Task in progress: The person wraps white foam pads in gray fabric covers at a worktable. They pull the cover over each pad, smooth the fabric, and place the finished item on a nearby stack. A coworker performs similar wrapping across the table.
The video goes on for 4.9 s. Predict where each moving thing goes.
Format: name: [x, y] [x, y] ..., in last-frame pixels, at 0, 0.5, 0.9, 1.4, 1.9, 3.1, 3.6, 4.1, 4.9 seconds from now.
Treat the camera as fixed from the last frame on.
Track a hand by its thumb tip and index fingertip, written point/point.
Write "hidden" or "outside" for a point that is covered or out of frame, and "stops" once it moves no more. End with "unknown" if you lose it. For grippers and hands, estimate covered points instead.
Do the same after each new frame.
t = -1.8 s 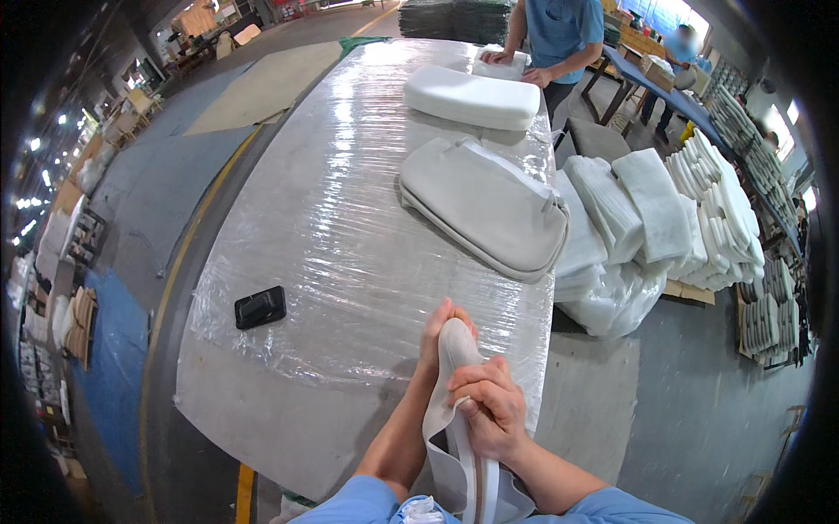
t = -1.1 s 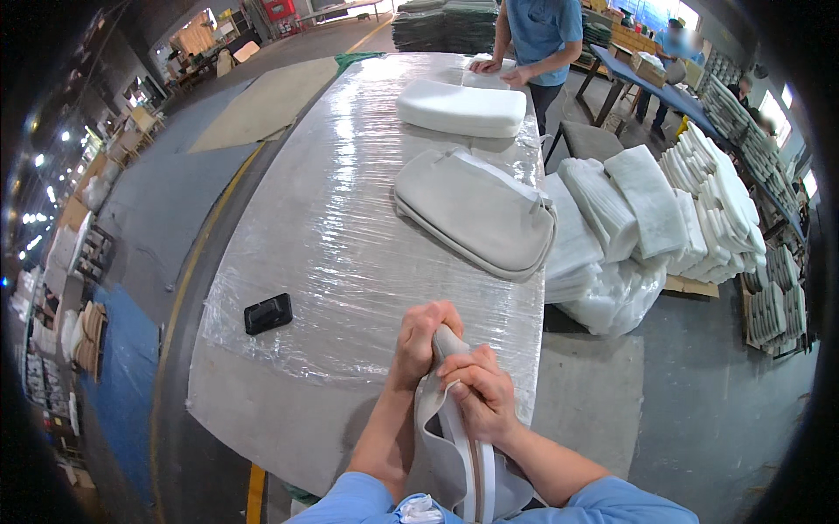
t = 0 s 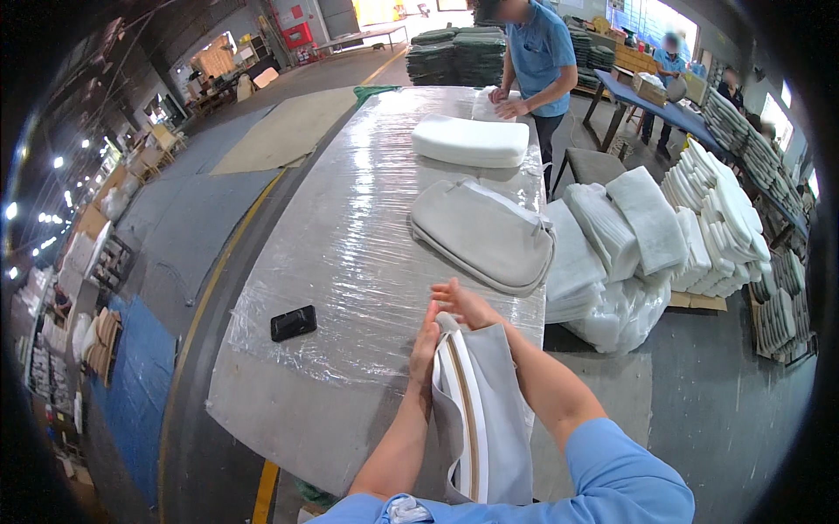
gray fabric-covered cushion: [477, 406] [475, 411] [475, 413] [478, 414] [476, 420] [439, 428] [434, 458] [437, 479] [454, 473]
left hand: [432, 317]/[435, 299] [425, 317]/[441, 303] [432, 298]/[436, 284] [440, 346]/[434, 334] [443, 251]/[460, 260] [372, 338]/[375, 334] [303, 458]/[312, 456] [317, 491]/[325, 469] [386, 464]/[402, 437]
right hand: [454, 272]/[434, 281] [438, 294]/[427, 285] [438, 284]/[431, 276] [456, 344]/[439, 313] [439, 346]/[433, 339] [545, 418]/[542, 403] [540, 433]/[522, 417] [533, 439]/[532, 413] [473, 470]/[449, 449]

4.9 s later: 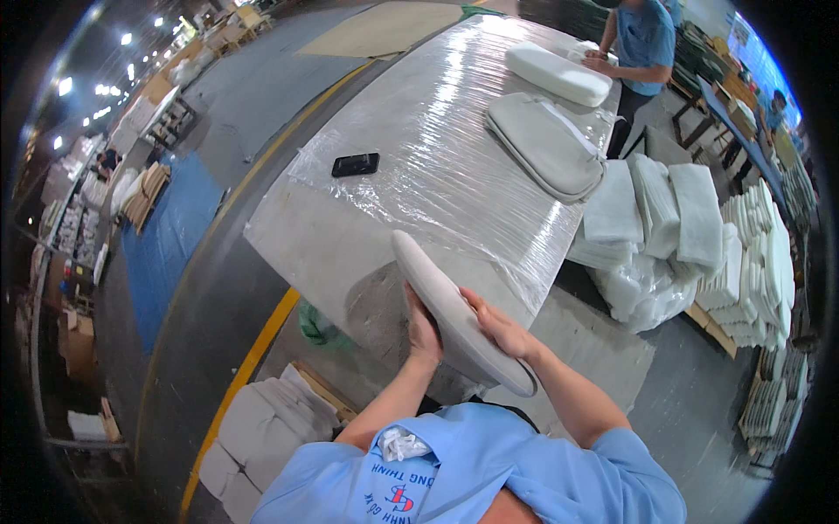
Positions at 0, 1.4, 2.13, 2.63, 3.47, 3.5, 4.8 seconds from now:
gray fabric-covered cushion: [456, 321] [464, 325] [453, 329] [469, 308] [425, 323] [427, 324] [370, 511]
left hand: [401, 288]/[423, 276] [394, 228]/[410, 217] [422, 315]/[424, 299] [456, 347]/[458, 327] [443, 379]/[431, 368] [440, 381]/[432, 369] outside
right hand: [476, 314]/[461, 294] [418, 233]/[406, 230] [455, 267]/[436, 259] [493, 336]/[477, 332] [473, 312]/[468, 294] [475, 309]/[469, 292] [339, 502]/[336, 494]

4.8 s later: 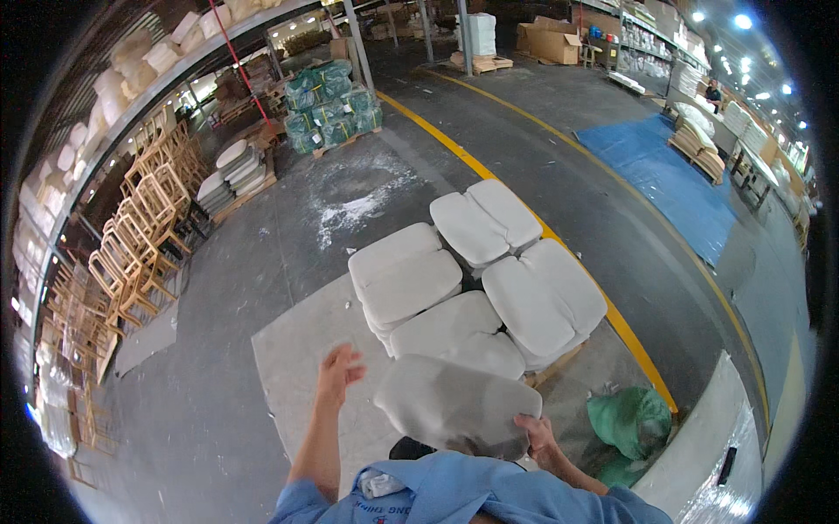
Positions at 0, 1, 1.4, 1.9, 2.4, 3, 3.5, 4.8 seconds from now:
gray fabric-covered cushion: [456, 406] [423, 258] [423, 258] [423, 258] hidden hidden hidden hidden
left hand: [347, 347]/[351, 345] [288, 377]/[294, 380] [311, 374]/[311, 380] [392, 358]/[395, 360] [482, 511]/[486, 501] outside outside outside
right hand: [515, 417]/[515, 406] [461, 307]/[465, 319] [447, 396]/[450, 403] [474, 493]/[480, 494] outside outside outside unknown

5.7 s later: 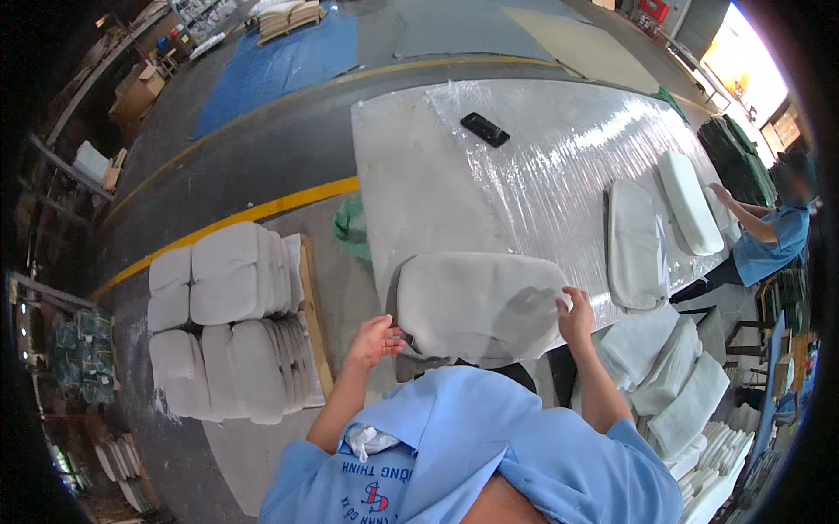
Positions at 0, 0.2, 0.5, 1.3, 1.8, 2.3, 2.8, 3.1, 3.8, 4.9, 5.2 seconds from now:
gray fabric cover: [482, 305] [483, 306] [498, 295] [493, 295] [479, 242] [468, 242] [471, 270] [467, 266] [444, 246] [470, 202] [453, 140]
white foam pad: [720, 212] [720, 212] [720, 212] [720, 212] [720, 212] [720, 212] [720, 212] [720, 212] [720, 212] [582, 213] [580, 211]
left hand: [391, 312]/[394, 317] [410, 325]/[415, 333] [440, 303]/[444, 306] [446, 282]/[444, 253] [451, 232]/[484, 230] [415, 240]/[449, 235] [417, 291]/[447, 257] [419, 276]/[439, 254] [345, 312]/[376, 272] [415, 144]/[435, 141] [402, 115]/[413, 118]
right hand: [555, 300]/[562, 289] [497, 335]/[499, 318] [463, 319]/[461, 300] [489, 267]/[494, 269] [477, 244]/[482, 248] [452, 311]/[453, 296] [523, 206]/[516, 219] [523, 203]/[515, 215] [540, 184]/[540, 189] [592, 265]/[581, 270] [583, 256]/[583, 264]

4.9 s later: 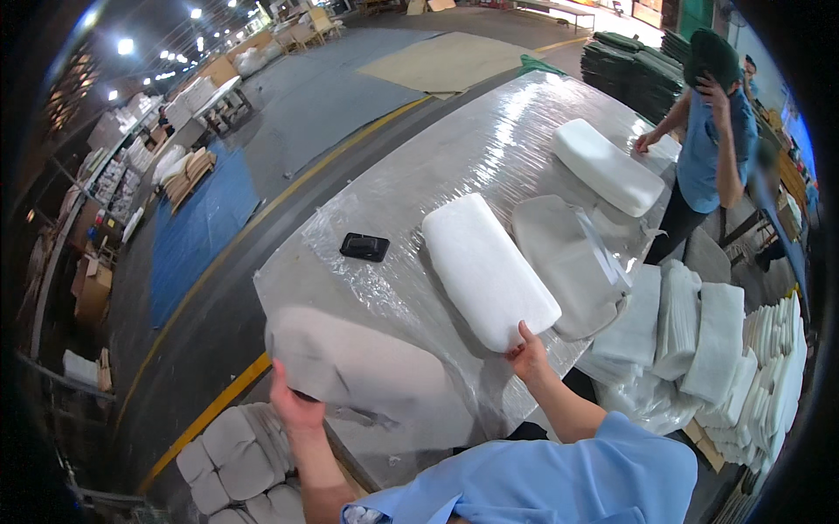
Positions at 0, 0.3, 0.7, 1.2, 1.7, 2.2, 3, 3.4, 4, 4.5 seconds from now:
gray fabric cover: [357, 364] [325, 297] [343, 310] [343, 310] [343, 310] [343, 310] [343, 310] [343, 310] [341, 310] [347, 366]
white foam pad: [489, 271] [486, 270] [518, 261] [479, 396] [393, 460] [407, 448] [415, 466] [414, 459] [406, 451] [413, 459]
left hand: [275, 359]/[292, 339] [266, 313]/[280, 304] [311, 388]/[316, 381] [341, 461]/[321, 434] [349, 478]/[331, 458] [355, 500]/[328, 471] [425, 478]/[410, 457] [410, 473]/[405, 455] [413, 463]/[409, 444] [374, 409]/[388, 403]
right hand: [521, 320]/[517, 325] [507, 320]/[515, 319] [557, 293]/[565, 279] [505, 367]/[479, 341] [405, 453]/[366, 398] [480, 403]/[474, 370] [445, 451]/[443, 422] [423, 415]/[431, 405] [389, 308]/[398, 297] [333, 300]/[336, 298]

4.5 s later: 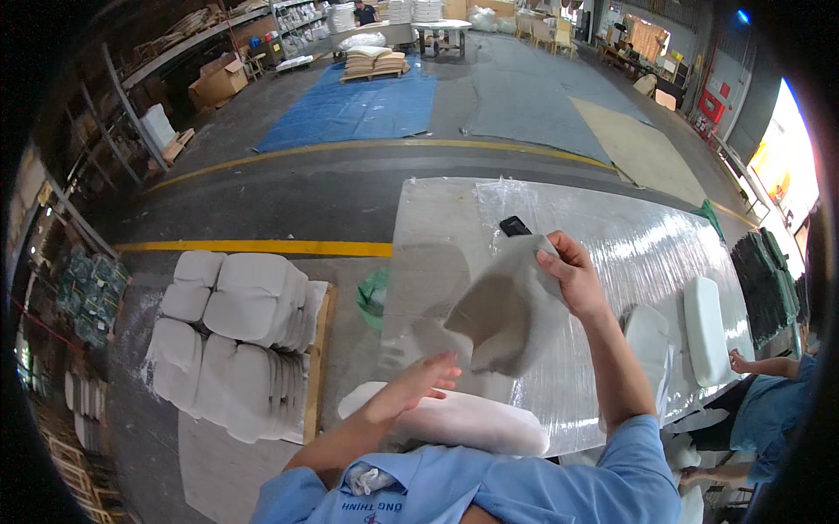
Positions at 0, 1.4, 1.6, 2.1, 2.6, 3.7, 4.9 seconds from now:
gray fabric cover: [509, 308] [504, 346] [508, 366] [501, 358] [450, 421] [458, 429] [412, 400]
left hand: [457, 359]/[460, 364] [455, 419]/[477, 386] [429, 370]/[484, 355] [443, 357]/[471, 337] [409, 399]/[421, 391] [408, 424]/[426, 416] [376, 393]/[373, 386]
right hand: [539, 252]/[538, 254] [548, 317]/[538, 308] [550, 317]/[539, 308] [563, 335]/[558, 330] [572, 433]/[568, 409] [404, 391]/[413, 405] [368, 379]/[365, 373]

